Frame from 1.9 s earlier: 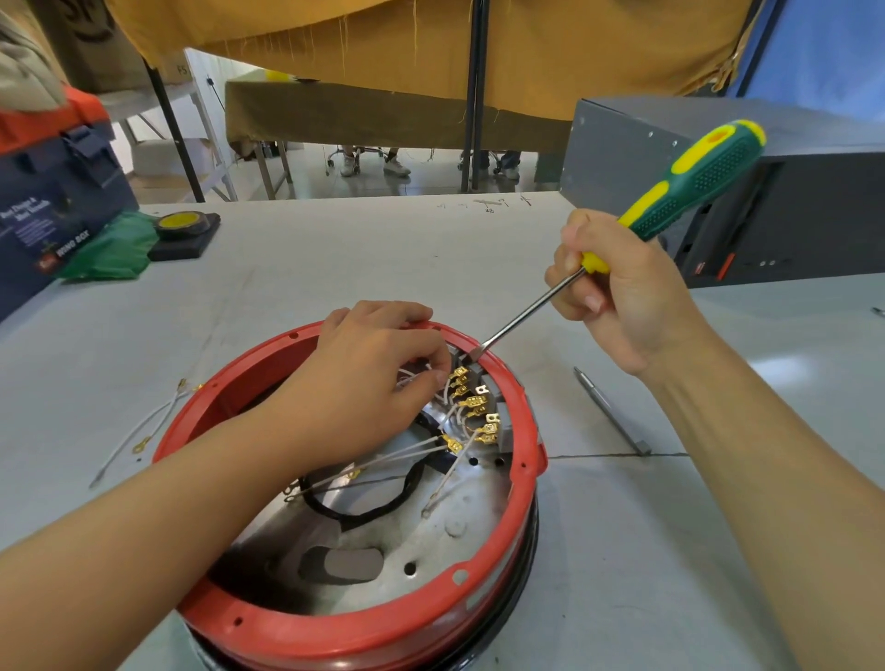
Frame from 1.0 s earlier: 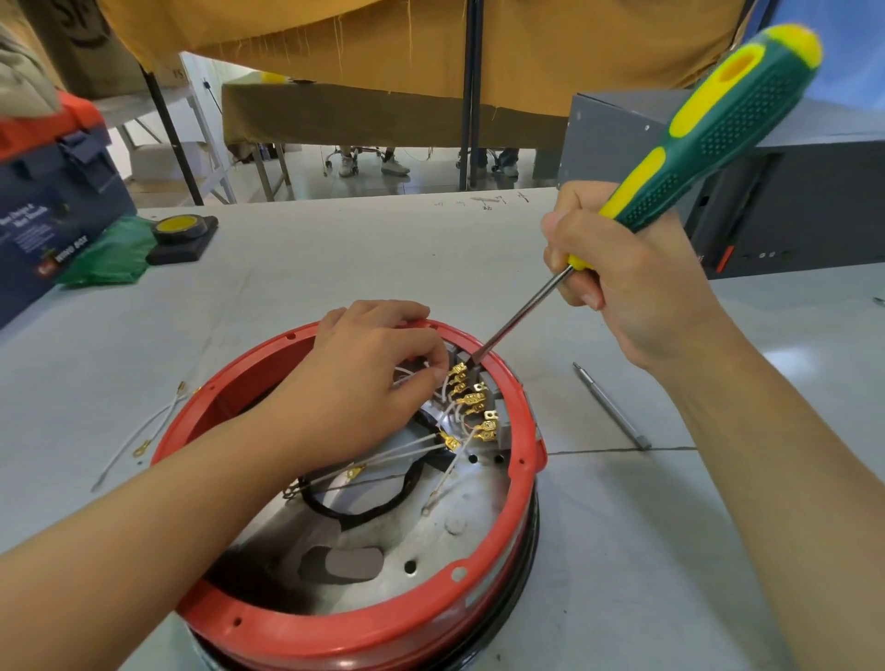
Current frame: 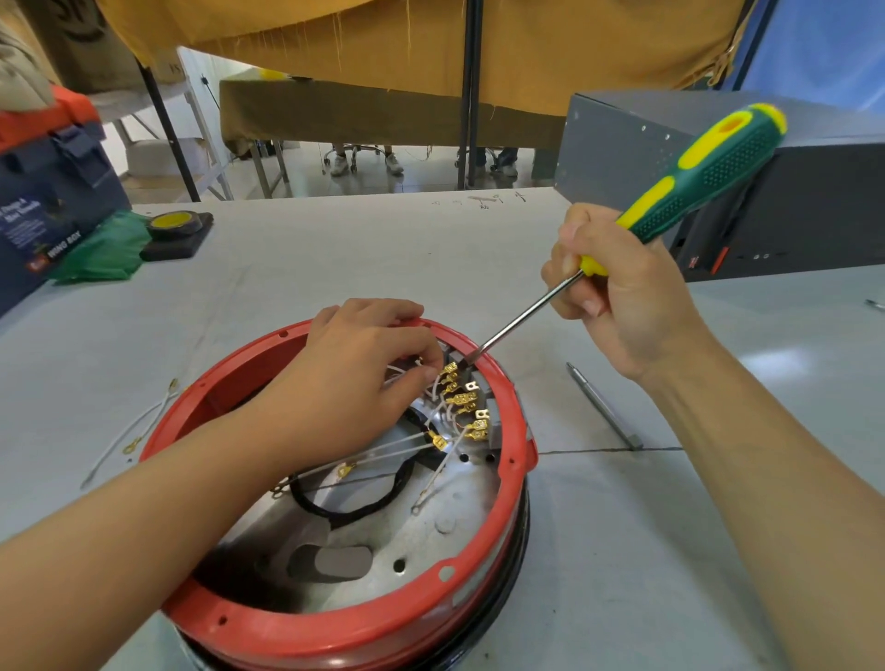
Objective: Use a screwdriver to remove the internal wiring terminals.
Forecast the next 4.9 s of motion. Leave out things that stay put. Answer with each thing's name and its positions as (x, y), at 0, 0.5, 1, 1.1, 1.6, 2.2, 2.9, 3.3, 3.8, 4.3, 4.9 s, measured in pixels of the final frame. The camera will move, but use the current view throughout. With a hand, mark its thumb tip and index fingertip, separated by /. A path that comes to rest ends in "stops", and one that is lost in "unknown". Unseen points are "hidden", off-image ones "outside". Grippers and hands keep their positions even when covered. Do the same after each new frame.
green and yellow screwdriver: (643, 224) (633, 234) (656, 231) (658, 227) (598, 178) (617, 196) (520, 160) (533, 149) (591, 173) (596, 167) (598, 171)
right hand: (556, 235)/(582, 262) (542, 251)/(571, 277) (572, 234)/(581, 272) (574, 233)/(583, 271) (507, 210)/(548, 242) (533, 218)/(554, 248) (443, 213)/(494, 235) (457, 209)/(498, 231) (512, 216)/(537, 240) (504, 210)/(539, 242) (501, 210)/(537, 243)

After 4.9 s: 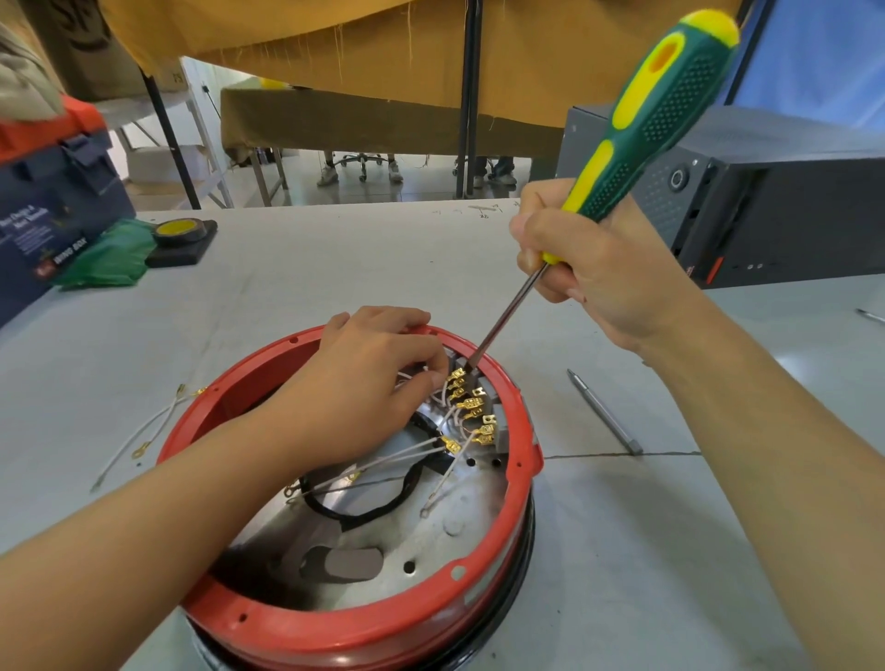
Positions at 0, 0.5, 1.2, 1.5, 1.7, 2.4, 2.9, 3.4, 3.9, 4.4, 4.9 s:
green and yellow screwdriver: (600, 187) (529, 184) (636, 225) (647, 232) (576, 264) (695, 237) (682, 242) (677, 247) (679, 243) (643, 221) (523, 188)
left hand: (445, 364)/(448, 377) (445, 366)/(450, 374) (443, 367)/(449, 379) (443, 367)/(451, 379) (446, 368)/(456, 378) (468, 372)/(453, 382) (457, 370)/(442, 387) (454, 373)/(439, 392) stops
right hand: (507, 222)/(542, 254) (455, 239)/(506, 256) (549, 243)/(576, 274) (564, 247)/(588, 279) (498, 293)/(530, 312) (598, 240)/(620, 279) (580, 248)/(606, 287) (574, 250)/(610, 289) (574, 250)/(604, 288) (545, 238)/(581, 280) (448, 246)/(504, 260)

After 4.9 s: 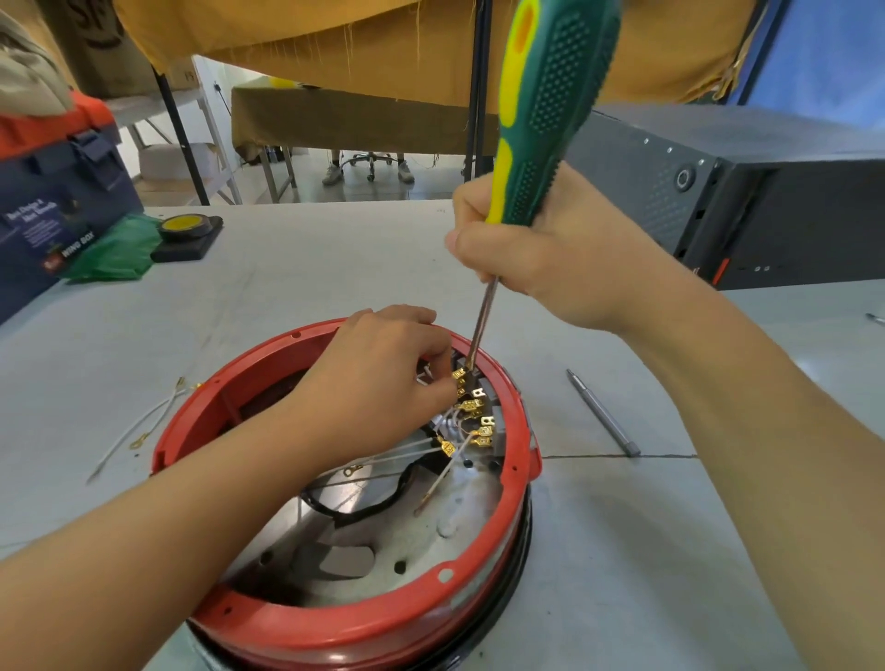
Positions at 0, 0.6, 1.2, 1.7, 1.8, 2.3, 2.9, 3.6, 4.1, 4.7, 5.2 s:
green and yellow screwdriver: (519, 183) (614, 195) (607, 218) (655, 236) (659, 235) (677, 262) (613, 215) (639, 226) (620, 203) (586, 245) (636, 195)
left hand: (454, 375)/(435, 390) (455, 371)/(443, 384) (454, 371)/(445, 383) (454, 369)/(445, 383) (454, 371)/(447, 383) (456, 369)/(446, 377) stops
right hand: (443, 241)/(498, 256) (524, 229)/(554, 259) (500, 246)/(548, 282) (547, 255)/(583, 286) (555, 256)/(591, 286) (575, 267)/(607, 301) (515, 240)/(555, 275) (556, 244)/(577, 274) (524, 235)/(557, 266) (511, 277)/(540, 303) (537, 230)/(568, 264)

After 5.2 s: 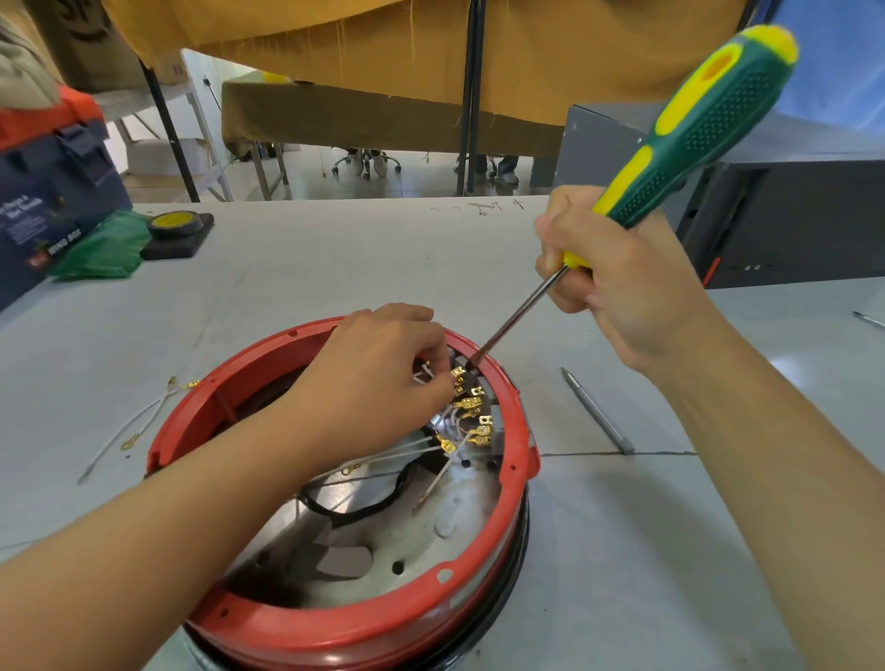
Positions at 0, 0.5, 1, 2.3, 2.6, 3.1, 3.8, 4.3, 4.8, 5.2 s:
green and yellow screwdriver: (632, 195) (580, 199) (665, 245) (688, 260) (689, 262) (665, 220) (568, 160) (623, 212) (621, 240) (625, 247)
left hand: (454, 364)/(444, 374) (453, 366)/(441, 374) (450, 362)/(439, 375) (451, 369)/(442, 384) (452, 367)/(443, 384) (452, 373)/(444, 386) (452, 373)/(448, 384) (419, 348)/(450, 328) (418, 333)/(461, 317) (416, 334)/(460, 317)
right hand: (533, 229)/(564, 264) (492, 235)/(536, 262) (572, 259)/(604, 290) (582, 265)/(612, 298) (590, 267)/(610, 302) (565, 236)/(593, 278) (484, 220)/(527, 246) (542, 240)/(567, 266) (547, 252)/(570, 277) (552, 256)/(574, 285)

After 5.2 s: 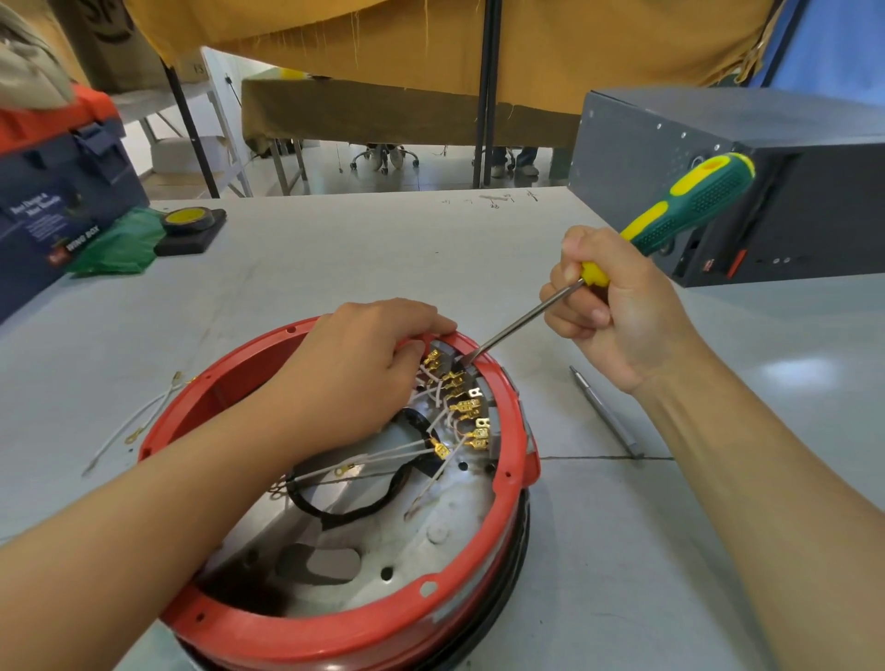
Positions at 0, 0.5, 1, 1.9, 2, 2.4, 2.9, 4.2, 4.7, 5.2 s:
green and yellow screwdriver: (635, 239) (622, 259) (673, 213) (535, 151) (540, 149) (578, 160) (609, 172) (614, 285) (696, 244) (679, 246)
left hand: (414, 331)/(460, 313) (406, 329)/(461, 315) (424, 341)/(462, 322) (452, 374)/(448, 386) (452, 373)/(449, 387) (451, 372)/(448, 388) (451, 371)/(448, 387) (450, 371)/(447, 387) (413, 332)/(436, 304) (433, 368)/(436, 292)
right hand: (557, 249)/(579, 280) (530, 274)/(549, 304) (583, 221)/(601, 264) (459, 206)/(506, 237) (462, 207)/(509, 238) (500, 208)/(535, 234) (520, 213)/(554, 252) (527, 294)/(560, 314) (602, 240)/(614, 280) (587, 228)/(577, 281)

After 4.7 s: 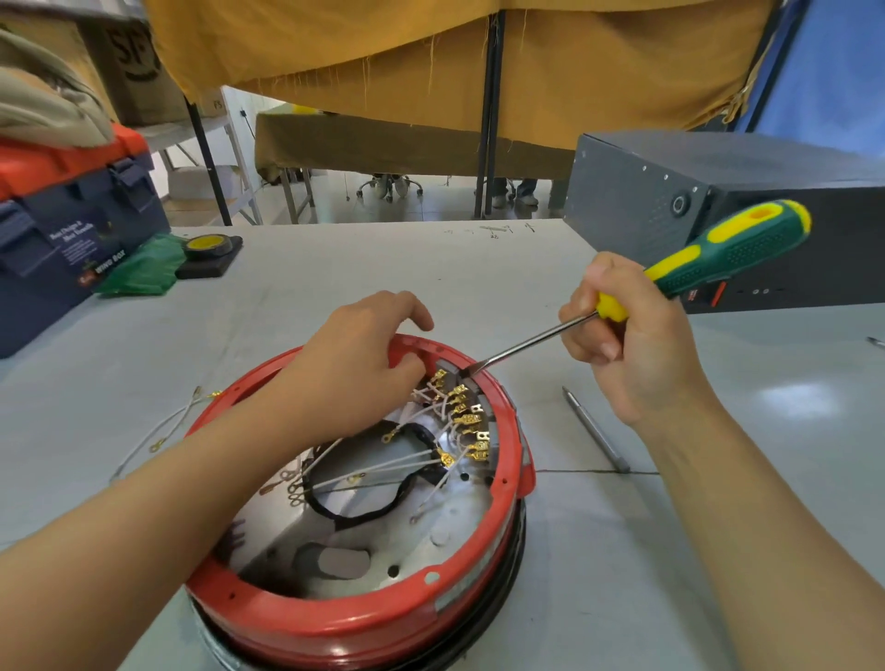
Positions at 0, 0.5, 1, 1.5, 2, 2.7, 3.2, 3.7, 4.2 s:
green and yellow screwdriver: (664, 278) (647, 280) (652, 266) (600, 231) (546, 217) (577, 222) (595, 245) (608, 261) (599, 250)
left hand: (417, 352)/(439, 327) (435, 384)/(439, 316) (446, 388)/(452, 319) (431, 376)/(444, 354) (443, 386)/(444, 396) (446, 386)/(442, 394) (445, 386)/(437, 397) stops
right hand: (585, 273)/(595, 308) (570, 263)/(562, 308) (563, 254)/(562, 303) (516, 230)/(532, 291) (467, 245)/(498, 290) (510, 251)/(526, 282) (531, 262)/(546, 290) (542, 272)/(552, 302) (534, 264)/(548, 295)

